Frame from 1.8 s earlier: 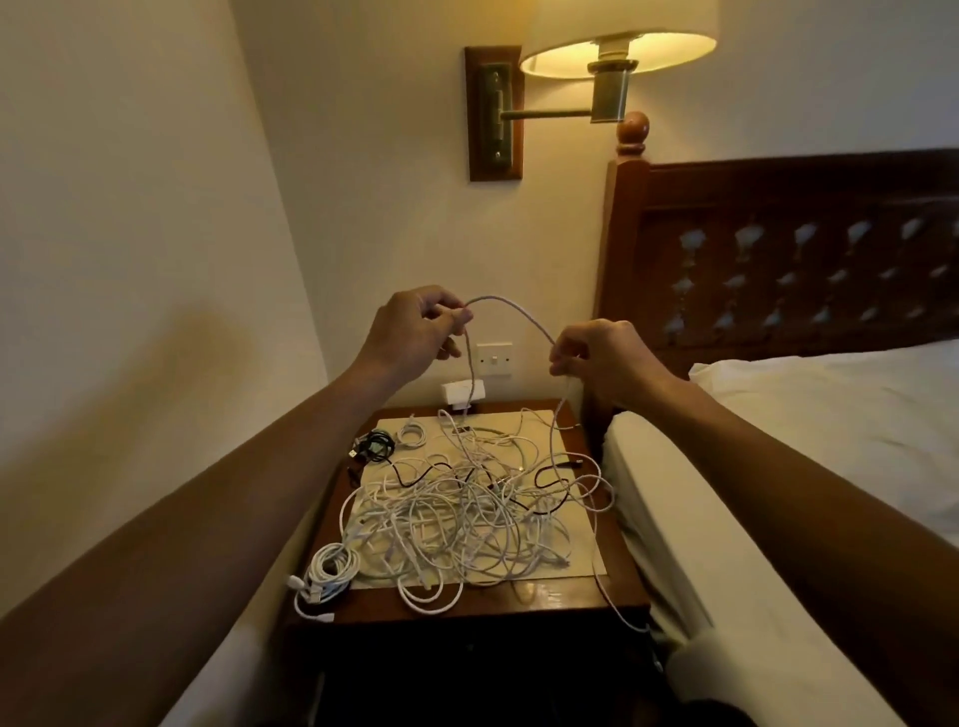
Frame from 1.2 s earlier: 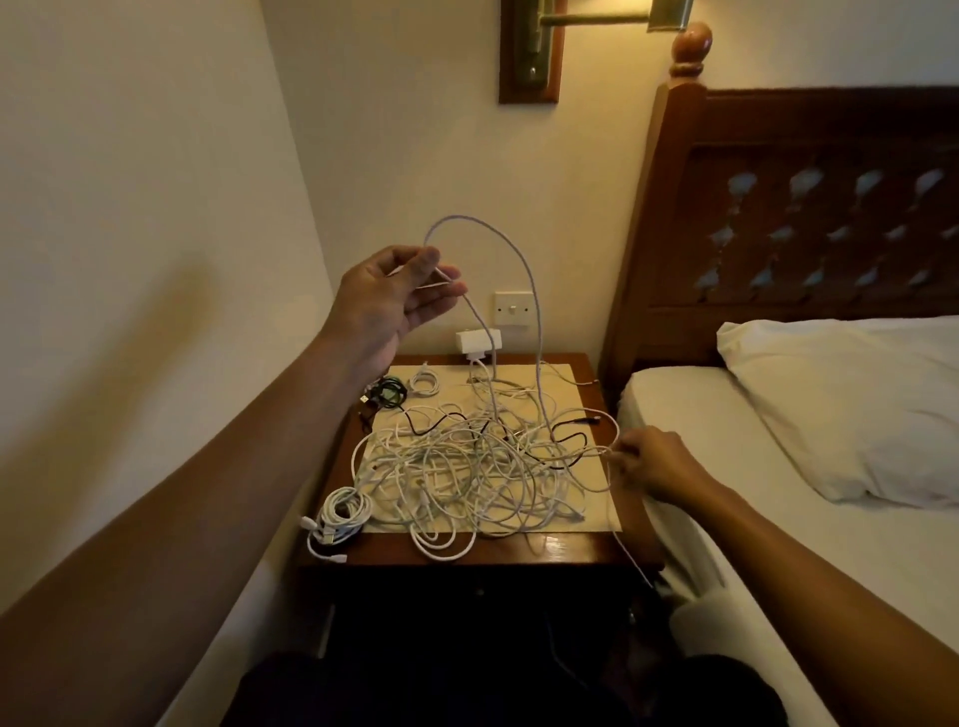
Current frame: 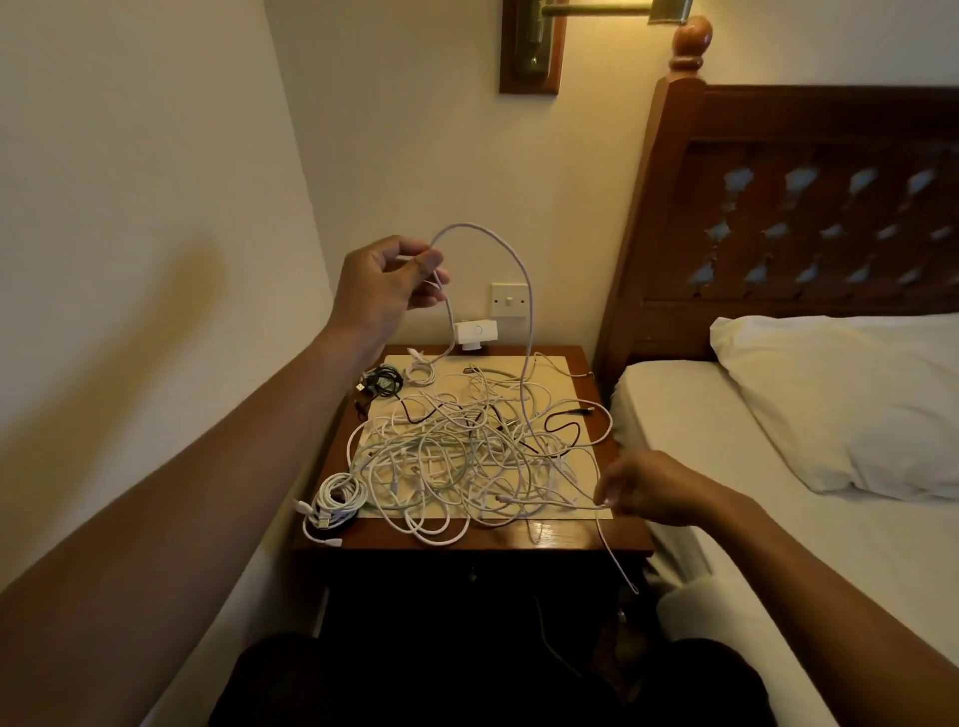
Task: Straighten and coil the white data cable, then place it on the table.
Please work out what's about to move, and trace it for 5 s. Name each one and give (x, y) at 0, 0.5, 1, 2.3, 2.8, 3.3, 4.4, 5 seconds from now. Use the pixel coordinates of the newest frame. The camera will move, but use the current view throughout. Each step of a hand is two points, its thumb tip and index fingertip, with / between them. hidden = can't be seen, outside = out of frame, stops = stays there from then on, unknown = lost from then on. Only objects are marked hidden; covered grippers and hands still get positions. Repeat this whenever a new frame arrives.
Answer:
white data cable: (530, 330) (528, 329) (483, 280) (522, 213) (601, 406) (700, 456) (579, 515) (505, 464)
left hand: (435, 257)/(437, 258) (436, 266)/(435, 266) (431, 135)/(419, 140) (387, 123)/(387, 128) (525, 298)/(523, 309) (422, 392)/(437, 419) (425, 395)/(411, 430) (375, 328)/(414, 306)
right hand: (615, 507)/(595, 505) (591, 446)/(584, 446) (528, 338)/(523, 329) (528, 310)/(511, 316) (566, 389)/(564, 319) (643, 375)/(629, 383) (590, 481)/(578, 476) (512, 476)/(503, 505)

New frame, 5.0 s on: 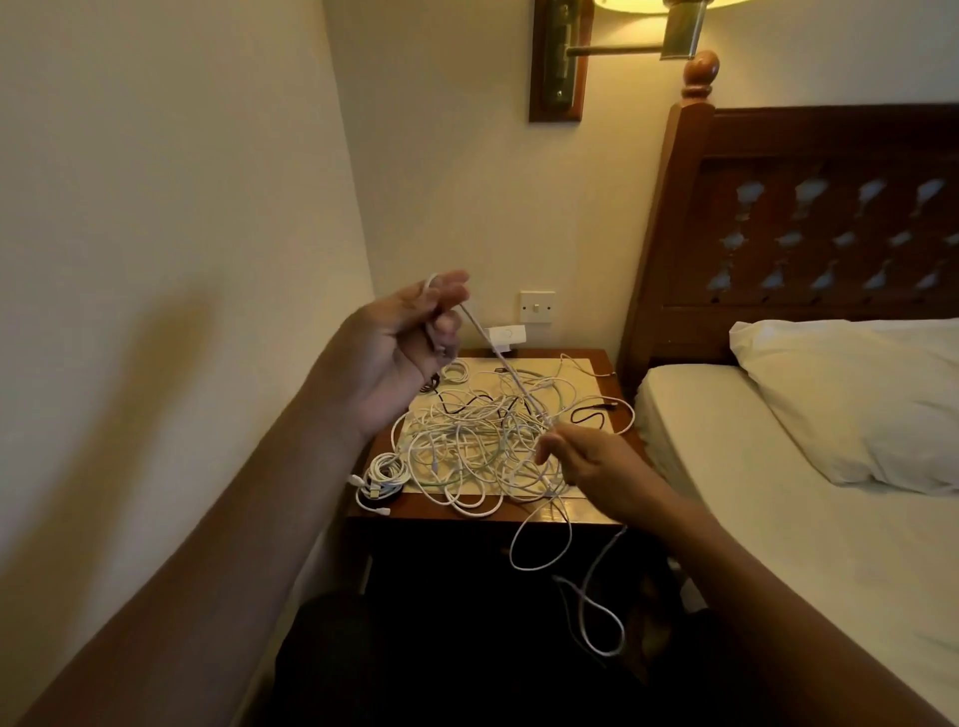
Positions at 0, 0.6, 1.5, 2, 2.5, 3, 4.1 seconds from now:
white data cable: (539, 417) (519, 381) (515, 426) (467, 398) (455, 414) (440, 409) (472, 464)
left hand: (440, 299)/(468, 284) (495, 388)/(528, 425) (494, 417)/(514, 457) (301, 329)/(311, 350) (287, 317)/(310, 324) (302, 297)/(334, 297) (474, 423)/(489, 413)
right hand: (545, 433)/(537, 460) (536, 357)/(533, 371) (523, 419)/(522, 426) (622, 472)/(613, 494) (608, 520)/(610, 561) (580, 553)/(597, 563) (472, 562)/(459, 577)

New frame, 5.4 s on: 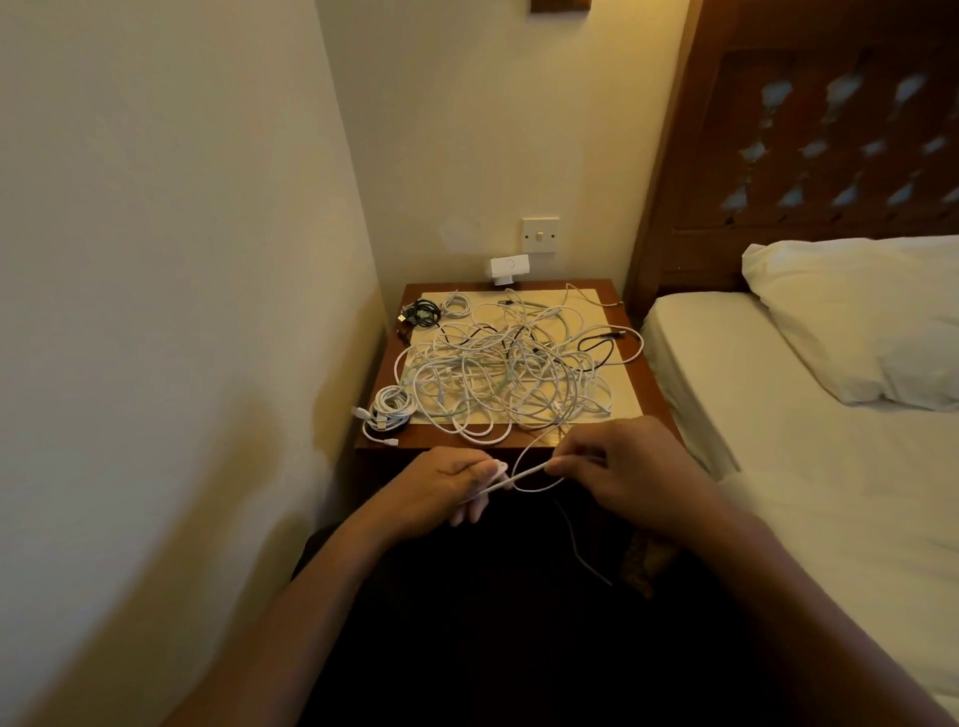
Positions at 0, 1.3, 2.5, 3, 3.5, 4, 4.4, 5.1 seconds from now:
white data cable: (502, 481) (532, 526) (519, 513) (531, 486) (525, 479) (532, 465) (527, 496) (542, 509)
left hand: (494, 456)/(507, 487) (505, 491)/(530, 517) (498, 483)/(493, 483) (528, 489)/(544, 489) (503, 467)/(524, 460) (508, 458)/(521, 433) (508, 477)/(524, 454) (521, 493)/(520, 483)
right hand: (548, 459)/(542, 465) (541, 516)/(516, 510) (580, 525)/(568, 499) (574, 490)/(572, 475) (594, 497)/(593, 484) (570, 482)/(567, 466) (560, 515)/(542, 487) (572, 506)/(547, 484)

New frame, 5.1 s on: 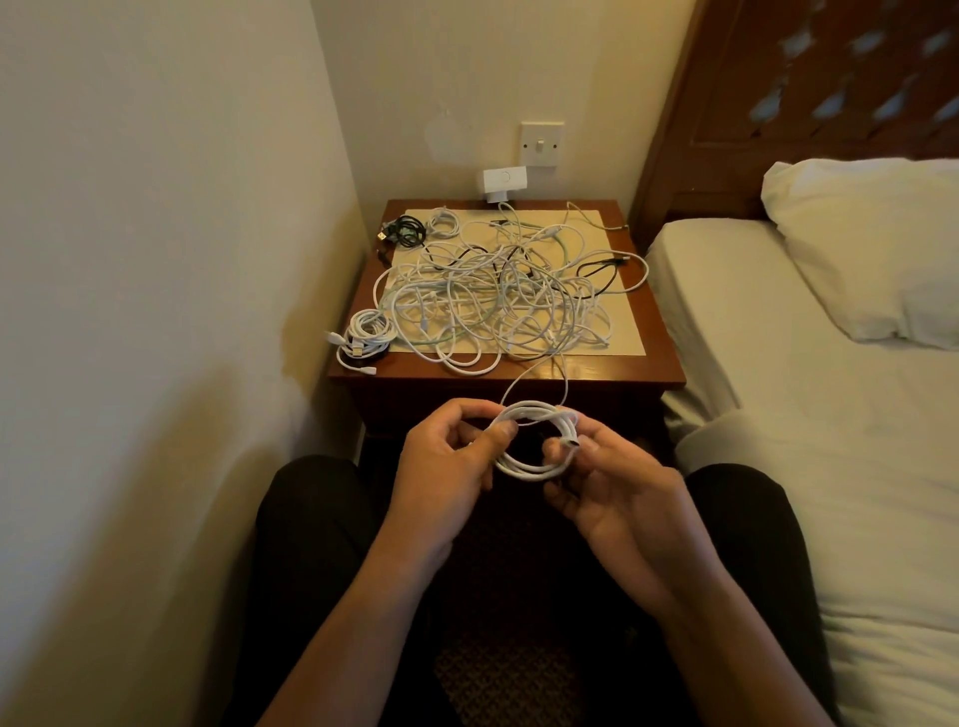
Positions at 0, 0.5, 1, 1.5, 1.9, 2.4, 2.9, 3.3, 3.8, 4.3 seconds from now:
white data cable: (535, 441) (534, 447) (537, 434) (533, 436) (535, 440) (514, 438) (526, 405) (519, 410) (501, 347) (494, 374)
left hand: (512, 423)/(511, 413) (486, 411)/(499, 403) (491, 417)/(506, 403) (511, 438)/(528, 427) (505, 426)/(529, 443) (501, 411)/(510, 416) (508, 401)/(509, 390) (508, 396)/(519, 402) (481, 339)/(490, 330) (496, 369)/(480, 341)
right hand: (571, 438)/(542, 415) (536, 463)/(539, 396) (548, 454)/(549, 384) (550, 452)/(541, 396) (554, 448)/(544, 410) (556, 421)/(536, 417) (544, 413)/(537, 370) (535, 394)/(522, 342) (529, 339)/(542, 292) (535, 382)/(528, 339)

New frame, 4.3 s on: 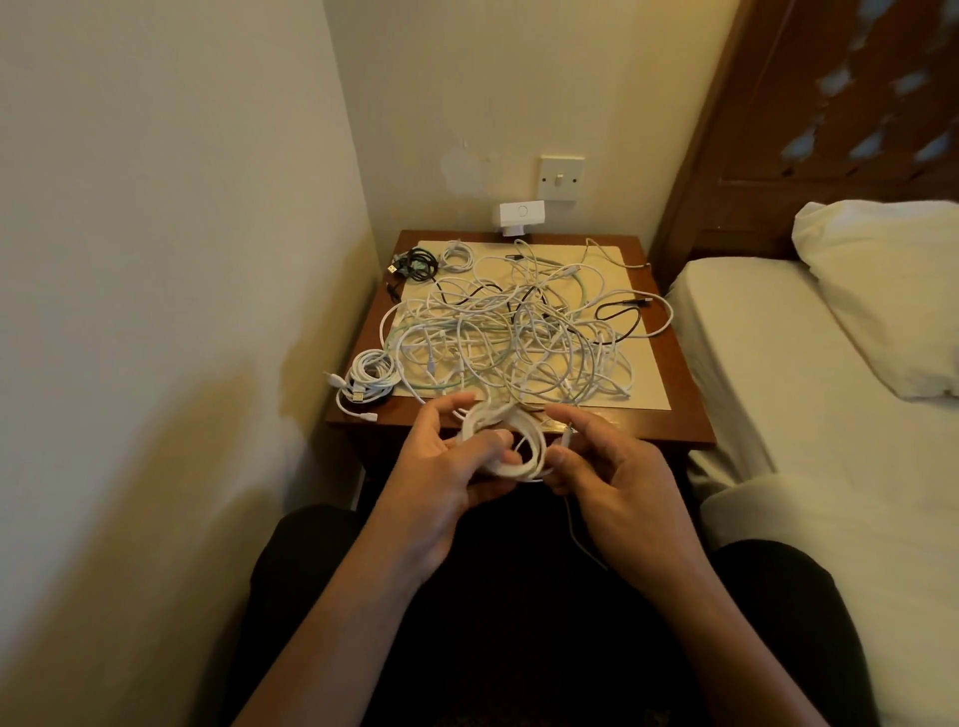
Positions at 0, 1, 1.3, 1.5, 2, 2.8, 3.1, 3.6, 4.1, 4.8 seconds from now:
white data cable: (505, 441) (553, 485) (540, 473) (544, 471) (548, 480) (554, 495) (540, 464) (526, 440) (532, 413) (512, 374)
left hand: (508, 437)/(491, 401) (539, 461)/(565, 453) (515, 441)/(544, 437) (521, 428)/(542, 445) (520, 434)/(561, 439) (534, 472)/(543, 450) (519, 443)/(527, 464) (488, 445)/(513, 456) (509, 401)/(520, 404) (490, 365)/(491, 357)
right hand: (551, 452)/(544, 402) (608, 419)/(599, 406) (601, 425)/(585, 405) (569, 460)/(550, 439) (561, 453)/(572, 452) (568, 467)/(548, 442) (551, 462)/(536, 437) (556, 428)/(554, 410) (559, 405)/(551, 380) (533, 372)/(534, 344)

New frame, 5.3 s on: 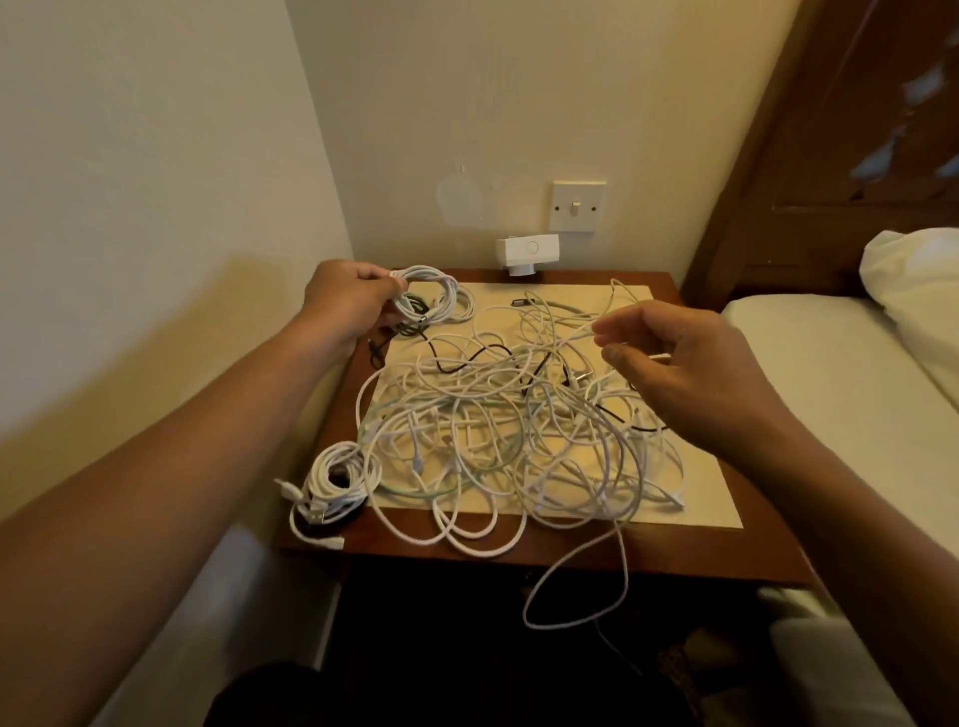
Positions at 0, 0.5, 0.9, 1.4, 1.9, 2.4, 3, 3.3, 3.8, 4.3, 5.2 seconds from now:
white data cable: hidden (575, 304) (559, 264) (609, 64) outside hidden outside hidden (832, 384) (675, 460) outside
left hand: (405, 288)/(403, 291) (430, 277)/(422, 284) (432, 251)/(431, 251) (510, 138)/(502, 117) outside/(694, 44) unknown
right hand: (608, 344)/(594, 323) (570, 300)/(567, 296) (562, 265)/(558, 274) outside unknown

